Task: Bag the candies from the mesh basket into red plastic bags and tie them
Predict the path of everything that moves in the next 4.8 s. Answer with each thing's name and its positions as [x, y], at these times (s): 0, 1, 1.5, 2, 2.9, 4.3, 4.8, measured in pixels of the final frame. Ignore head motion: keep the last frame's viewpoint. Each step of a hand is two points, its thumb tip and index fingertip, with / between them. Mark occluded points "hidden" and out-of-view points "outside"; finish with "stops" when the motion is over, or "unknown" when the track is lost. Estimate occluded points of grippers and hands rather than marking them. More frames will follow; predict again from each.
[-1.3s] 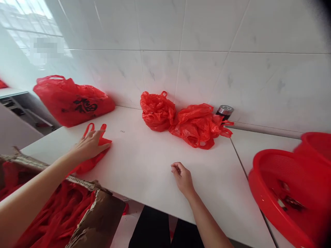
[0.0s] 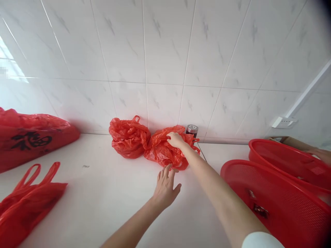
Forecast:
red plastic bag: [173, 140] [157, 204] [158, 210] [151, 219] [166, 227] [174, 239] [169, 228]
handful of red and yellow wrapped candies: [248, 217] [248, 217] [248, 217] [248, 217] [248, 217] [205, 171] [164, 219]
left hand: [177, 184]/[178, 173] [129, 213]/[127, 224] [152, 227]/[154, 207] [111, 208]/[115, 205] [127, 222]/[140, 197] [142, 219]/[145, 201] [144, 222]/[147, 196]
right hand: [169, 138]/[166, 136] [185, 188]/[194, 167] [154, 214]/[160, 186] [171, 219]/[166, 211] [211, 236]/[199, 208] [203, 179]/[202, 169] [168, 236]/[162, 214]

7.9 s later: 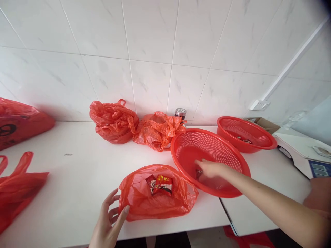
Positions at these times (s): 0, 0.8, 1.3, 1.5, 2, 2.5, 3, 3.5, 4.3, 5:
red plastic bag: [157, 194] [155, 198] [137, 202] [128, 192] [135, 181] [130, 195] [118, 189] [137, 181] [121, 181] [132, 179]
handful of red wrapped candies: [199, 173] [146, 192] [120, 205] hidden hidden hidden hidden hidden hidden hidden
left hand: [126, 204]/[117, 190] [128, 199]/[132, 184] [88, 190]/[94, 189] [75, 160]/[83, 162] [93, 145]/[98, 151] [149, 154]/[146, 152] [129, 144]/[130, 157] [123, 154]/[134, 149] [105, 167]/[113, 171] [117, 176]/[120, 177]
right hand: [199, 176]/[196, 168] [155, 194]/[152, 180] [188, 196]/[182, 200] [190, 153]/[180, 159] [181, 142]/[175, 135] [116, 134]/[110, 135] [133, 156]/[128, 152] [136, 146]/[132, 149] [136, 155]/[137, 156] [146, 162]/[146, 162]

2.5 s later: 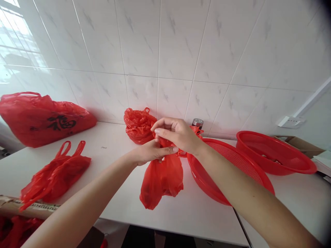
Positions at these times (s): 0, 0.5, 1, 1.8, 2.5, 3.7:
red plastic bag: [161, 176] [152, 170] [162, 172] [144, 173] [151, 175] [154, 177]
left hand: [175, 149]/[172, 148] [161, 140]/[159, 150] [152, 149]/[160, 146] [134, 159]/[138, 165] [140, 170]/[142, 171] [150, 174]/[152, 170]
right hand: [159, 130]/[155, 130] [166, 147]/[162, 144] [163, 144]/[159, 146] [158, 154]/[158, 156] [163, 163]/[163, 163] [172, 160]/[174, 157]

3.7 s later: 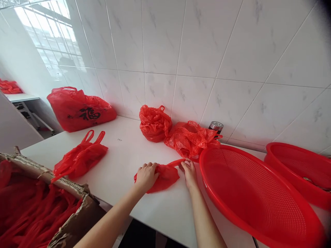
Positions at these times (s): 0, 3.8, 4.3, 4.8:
red plastic bag: [161, 177] [104, 161] stops
red plastic bag: hidden [192, 136] [194, 138] [172, 178]
red mesh basket: [301, 172] hidden hidden [268, 189]
left hand: [157, 173]/[160, 169] [204, 154]/[205, 150] [176, 146]/[176, 143] unknown

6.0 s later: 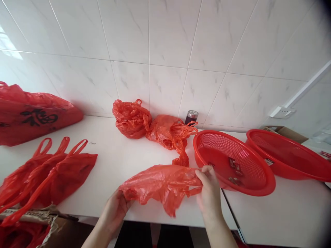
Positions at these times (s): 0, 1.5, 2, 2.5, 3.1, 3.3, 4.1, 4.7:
red plastic bag: [163, 186] hidden hidden [170, 182] [165, 183] [163, 186] [163, 184] [159, 182]
handful of red wrapped candies: [235, 166] [235, 166] [231, 166] [217, 141] [177, 173] stops
handful of mixed wrapped candies: [234, 180] [234, 180] [234, 180] [234, 180] [234, 180] [227, 175] [219, 161] [173, 182]
crumpled red plastic bag: [181, 152] [176, 127] [179, 129] stops
right hand: [196, 170]/[201, 177] [184, 134]/[181, 131] [228, 152]/[230, 153] [216, 149]/[220, 143] [215, 163]/[210, 154] [232, 186]/[228, 180] [218, 169]/[213, 164] [184, 184]/[177, 183]

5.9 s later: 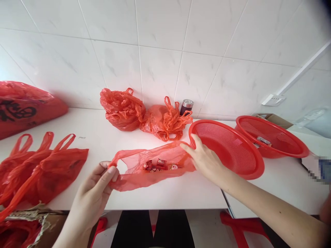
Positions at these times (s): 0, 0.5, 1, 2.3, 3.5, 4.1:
red plastic bag: [153, 167] [153, 170] [153, 173] [138, 180] [157, 176] [154, 163]
handful of mixed wrapped candies: [158, 166] [156, 173] hidden [159, 181] hidden hidden
left hand: [117, 169]/[113, 170] [109, 162]/[109, 170] [101, 155]/[104, 150] [111, 172]/[110, 166] [165, 134]/[158, 147] [155, 128]/[157, 141]
right hand: [200, 157]/[182, 146] [183, 160]/[177, 146] [200, 140]/[195, 129] [202, 172]/[201, 151] [158, 132]/[155, 122] [170, 135]/[171, 136]

